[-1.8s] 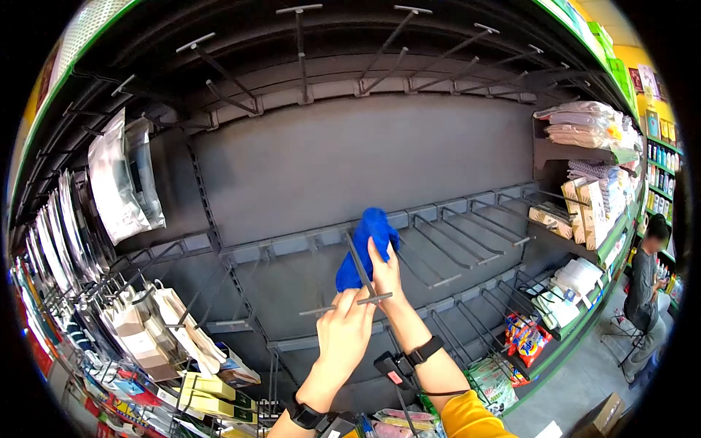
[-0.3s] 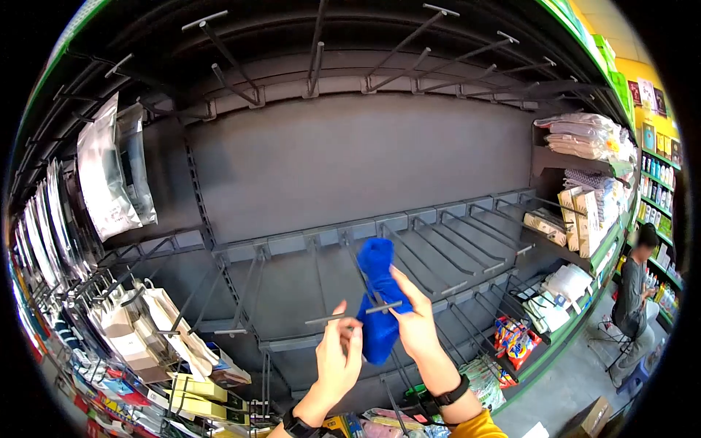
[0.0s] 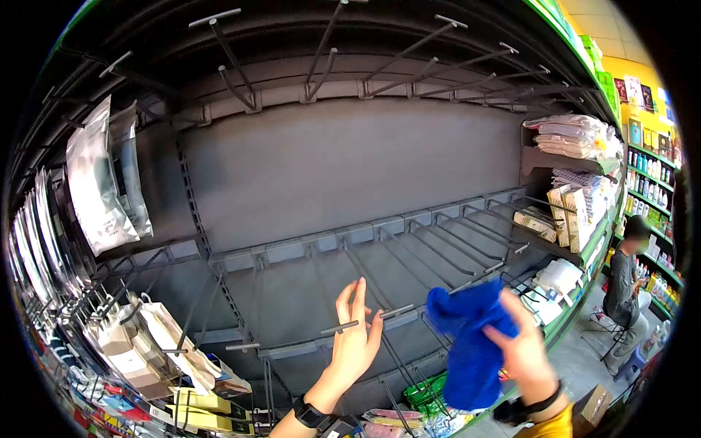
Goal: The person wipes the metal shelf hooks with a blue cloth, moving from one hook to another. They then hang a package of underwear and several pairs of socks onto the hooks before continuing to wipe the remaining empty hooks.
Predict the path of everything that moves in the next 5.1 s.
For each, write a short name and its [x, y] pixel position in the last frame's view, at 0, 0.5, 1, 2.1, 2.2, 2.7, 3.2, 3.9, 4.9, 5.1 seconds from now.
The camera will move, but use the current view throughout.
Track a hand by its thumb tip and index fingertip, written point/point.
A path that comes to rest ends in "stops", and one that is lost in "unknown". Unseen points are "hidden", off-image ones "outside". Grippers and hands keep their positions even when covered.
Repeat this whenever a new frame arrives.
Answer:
blue cloth: [471, 339] [407, 199] [351, 239] [384, 284] [394, 295] [444, 305] [428, 339] [358, 261] [396, 334] [401, 349]
left hand: [375, 315]/[361, 280] [373, 304]/[361, 282] [372, 300]/[363, 281] [373, 318]/[363, 302] [373, 319]/[363, 305] [377, 326]/[367, 297] [381, 318]/[358, 288] [377, 314]/[370, 293] [371, 331]/[362, 310] [373, 331]/[362, 308]
right hand: [488, 319]/[503, 275] [373, 176]/[371, 171] [346, 221]/[326, 228] [397, 268]/[364, 285] [409, 276]/[369, 295] [456, 273]/[425, 270] [422, 308]/[419, 311] [365, 267]/[353, 248] [400, 327]/[395, 302] [401, 317]/[392, 305]

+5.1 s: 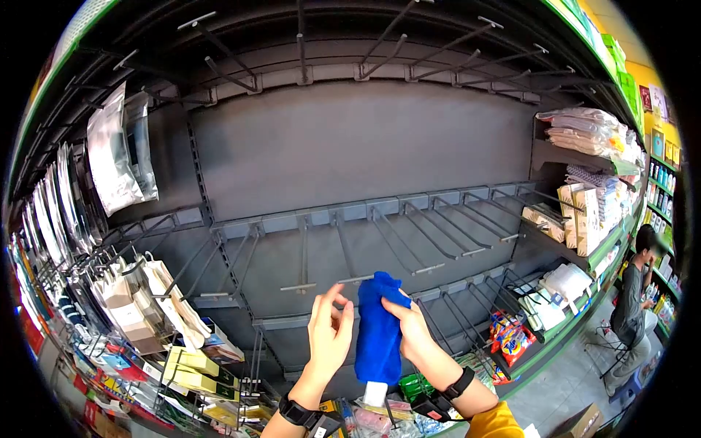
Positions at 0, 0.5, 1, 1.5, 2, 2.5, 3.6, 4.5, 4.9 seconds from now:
blue cloth: [378, 328] [363, 320] [335, 384] [358, 403] [389, 179] [322, 174] [325, 216] [317, 241] [306, 272]
left hand: [349, 304]/[340, 279] [329, 322]/[320, 304] [311, 374]/[306, 362] [295, 367]/[292, 341] [307, 295]/[307, 281] [293, 274]/[289, 254] [294, 244]/[297, 222] [281, 262]/[276, 253] [288, 271]/[285, 256]
right hand: [380, 294]/[375, 282] [372, 290]/[361, 280] [342, 369]/[339, 354] [377, 386]/[392, 349] [359, 128]/[358, 133] [303, 147]/[305, 128] [317, 200]/[292, 206] [318, 233]/[290, 247] [325, 265]/[276, 279]

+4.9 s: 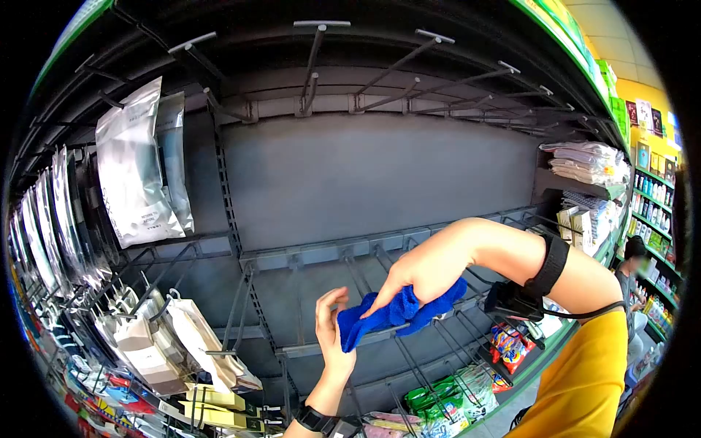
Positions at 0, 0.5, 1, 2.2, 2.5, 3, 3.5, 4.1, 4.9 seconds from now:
blue cloth: [396, 310] [400, 255] [424, 250] [362, 287] [354, 268] [359, 305] [377, 343] [376, 324] [373, 334]
left hand: [351, 307]/[345, 292] [363, 323]/[370, 309] [365, 330]/[370, 310] [377, 340]/[377, 323] [374, 338]/[373, 323] [377, 343]/[370, 322] [363, 357]/[342, 334] [357, 355]/[346, 336] [357, 363]/[350, 347]
right hand: [417, 303]/[361, 319] [387, 242]/[352, 230] [428, 221]/[404, 200] [359, 298]/[373, 271] [362, 281]/[357, 258] [357, 302]/[351, 282] [371, 327]/[363, 309] [373, 308]/[377, 280] [371, 320]/[359, 298]

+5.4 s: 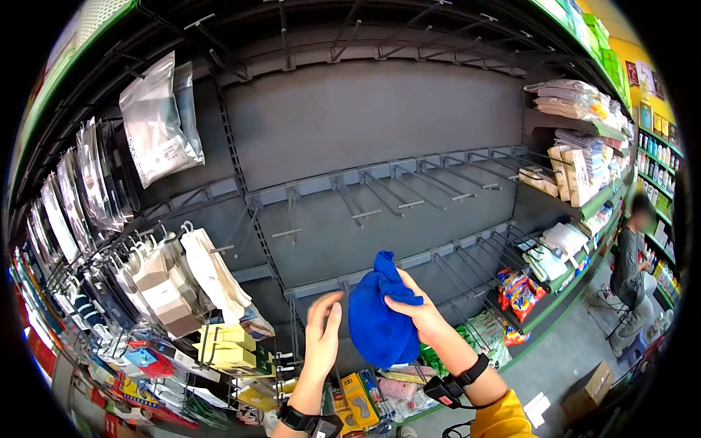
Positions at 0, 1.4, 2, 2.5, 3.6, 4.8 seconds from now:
blue cloth: [382, 314] [369, 363] [356, 365] [371, 123] [307, 147] [306, 208]
left hand: [337, 305]/[339, 296] [343, 339]/[334, 326] [317, 346]/[300, 323] [334, 285]/[323, 249] [297, 242]/[294, 218] [298, 244]/[294, 230]
right hand: [384, 295]/[382, 266] [368, 371]/[359, 364] [351, 365]/[347, 343] [362, 113]/[358, 113] [299, 140]/[282, 144] [313, 200]/[285, 218]

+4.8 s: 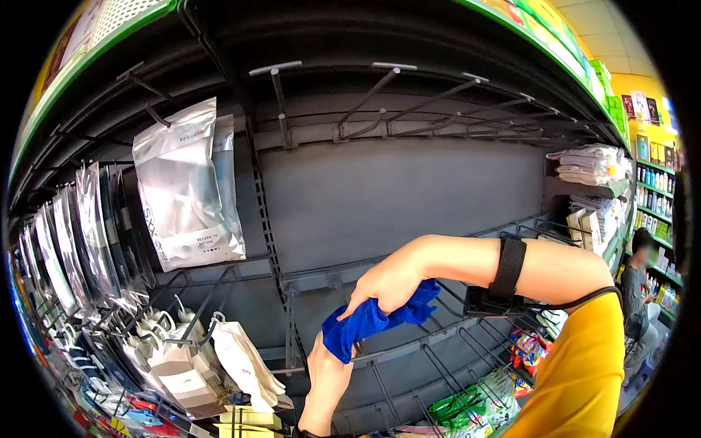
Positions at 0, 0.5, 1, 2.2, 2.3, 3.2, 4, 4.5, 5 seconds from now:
blue cloth: [375, 318] [400, 310] [488, 283] [348, 314] [348, 320] [385, 367] [354, 328] [354, 330] [336, 384]
left hand: [349, 341]/[346, 327] [358, 341]/[346, 320] [360, 348]/[342, 317] [363, 364]/[358, 349] [363, 369]/[356, 349] [352, 389]/[345, 364] [365, 371]/[354, 347] [367, 373]/[352, 348] [294, 391]/[284, 374]
right hand: [386, 311]/[347, 325] [397, 282]/[381, 277] [512, 293]/[513, 245] [354, 312]/[343, 302] [356, 322]/[347, 311] [392, 363]/[390, 350] [361, 337]/[354, 316] [360, 346]/[349, 329] [333, 376]/[327, 367]

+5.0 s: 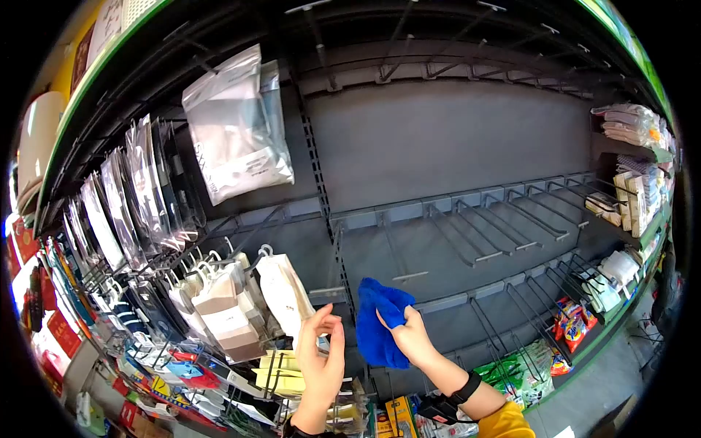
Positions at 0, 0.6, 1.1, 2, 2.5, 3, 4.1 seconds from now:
blue cloth: [380, 322] [456, 157] [378, 178] [381, 213] [377, 214] [358, 221] [358, 207]
left hand: [336, 322]/[328, 303] [341, 305]/[333, 281] [344, 295]/[334, 281] [343, 298]/[338, 283] [344, 295]/[336, 283] [344, 294]/[338, 285] [352, 318]/[332, 285]
right hand: [378, 312]/[373, 303] [414, 141]/[431, 124] [361, 174]/[352, 171] [379, 203]/[366, 210] [375, 199]/[364, 206] [353, 215]/[328, 214] [341, 168]/[332, 158]

